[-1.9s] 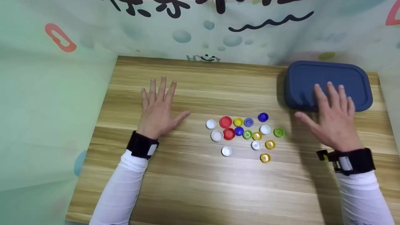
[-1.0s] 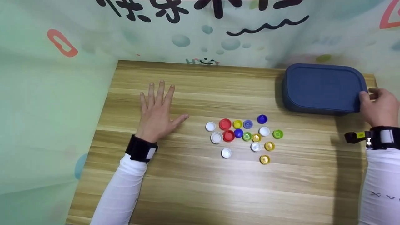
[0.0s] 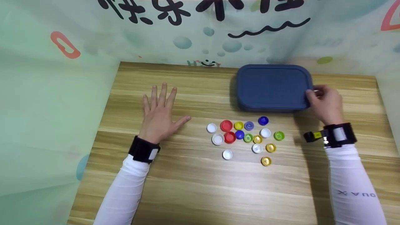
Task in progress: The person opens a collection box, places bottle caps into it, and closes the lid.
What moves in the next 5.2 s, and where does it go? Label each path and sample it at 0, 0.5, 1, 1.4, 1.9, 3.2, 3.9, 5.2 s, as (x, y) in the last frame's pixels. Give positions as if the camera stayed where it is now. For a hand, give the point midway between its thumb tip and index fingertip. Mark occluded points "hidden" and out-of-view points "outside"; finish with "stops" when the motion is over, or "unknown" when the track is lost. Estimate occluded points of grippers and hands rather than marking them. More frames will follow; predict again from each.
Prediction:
dark blue plastic box: (273, 94) (248, 95) (240, 95) (240, 95) (240, 95) (241, 90) stops
dark blue box lid: (275, 87) (249, 89) (241, 89) (241, 89) (242, 89) (248, 80) (310, 88) (324, 107)
left hand: (181, 98) (188, 96) (201, 87) (205, 88) (205, 89) (207, 81) (196, 90) (190, 103)
right hand: (309, 84) (281, 86) (274, 88) (274, 87) (275, 88) (286, 80) (349, 93) (361, 110)

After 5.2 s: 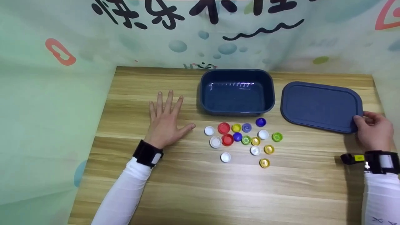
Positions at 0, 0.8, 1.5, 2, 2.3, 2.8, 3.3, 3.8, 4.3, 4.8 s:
small white bottle cap: (226, 157) (226, 157) (226, 157) (225, 157) (227, 147) (232, 107) (235, 84) (230, 86) stops
left hand: (187, 107) (195, 114) (220, 150) (222, 152) (225, 142) (229, 103) (229, 79) (228, 78) (224, 95) (209, 128)
right hand: (358, 109) (324, 105) (232, 150) (224, 153) (226, 144) (233, 104) (235, 80) (238, 80) (228, 97) (215, 135)

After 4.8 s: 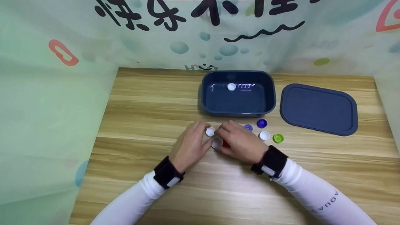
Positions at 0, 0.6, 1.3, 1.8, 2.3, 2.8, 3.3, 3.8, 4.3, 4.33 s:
large white bottle cap: (216, 142) (216, 143) (219, 124) (225, 98) (223, 85) (221, 89) stops
left hand: (210, 129) (211, 141) (215, 122) (220, 95) (218, 81) (218, 81) (216, 99) (205, 123) (207, 128) (207, 128)
right hand: (216, 136) (215, 139) (219, 121) (224, 94) (228, 83) (231, 84) (220, 106) (210, 126) stops

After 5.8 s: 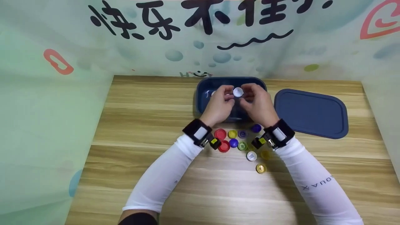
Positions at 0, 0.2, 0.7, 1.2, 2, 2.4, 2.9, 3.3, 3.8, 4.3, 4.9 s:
red bottle cap: (220, 134) (220, 134) (220, 134) (220, 134) (220, 135) (220, 135) (224, 120) (220, 104) (215, 100) (211, 104) (211, 104)
left hand: (232, 89) (234, 89) (231, 91) (221, 120) (217, 130) (216, 132) (217, 117) (214, 100) (210, 95) (207, 95) (214, 127)
right hand: (239, 89) (241, 89) (240, 93) (223, 123) (221, 129) (219, 131) (222, 116) (220, 99) (216, 96) (221, 97) (220, 129)

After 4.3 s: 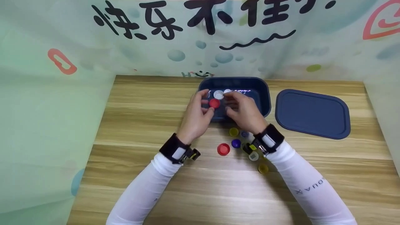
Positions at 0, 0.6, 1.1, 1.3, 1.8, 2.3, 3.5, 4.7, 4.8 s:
red bottle cap: (223, 149) (223, 149) (224, 149) (223, 149) (225, 146) (230, 130) (249, 95) stops
left hand: (209, 95) (216, 127) (221, 145) (221, 145) (222, 143) (225, 126) (245, 86) (232, 139) (232, 140)
right hand: (223, 97) (222, 129) (223, 146) (224, 145) (224, 144) (230, 127) (259, 89) (236, 140) (237, 140)

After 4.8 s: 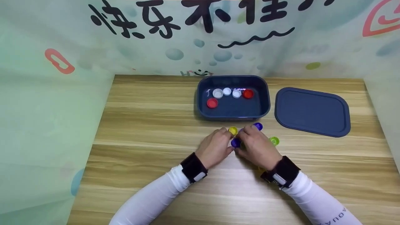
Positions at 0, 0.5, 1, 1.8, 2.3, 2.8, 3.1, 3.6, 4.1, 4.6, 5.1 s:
blue bottle cap: (236, 142) (235, 141) (242, 124) (255, 100) (251, 101) (251, 101) (251, 101) (251, 101) (251, 101) hidden hidden
yellow bottle cap: (233, 131) (233, 131) (233, 131) (233, 131) (233, 131) (233, 131) (233, 131) (234, 132) (234, 127) (234, 104) (230, 97)
left hand: (231, 139) (232, 137) (239, 120) (251, 97) (246, 97) (237, 122) (229, 129) (228, 129) (230, 124) (229, 103) (227, 91)
right hand: (236, 139) (235, 138) (241, 121) (257, 99) (257, 102) (238, 124) (234, 129) (234, 129) (232, 125) (234, 102) (234, 93)

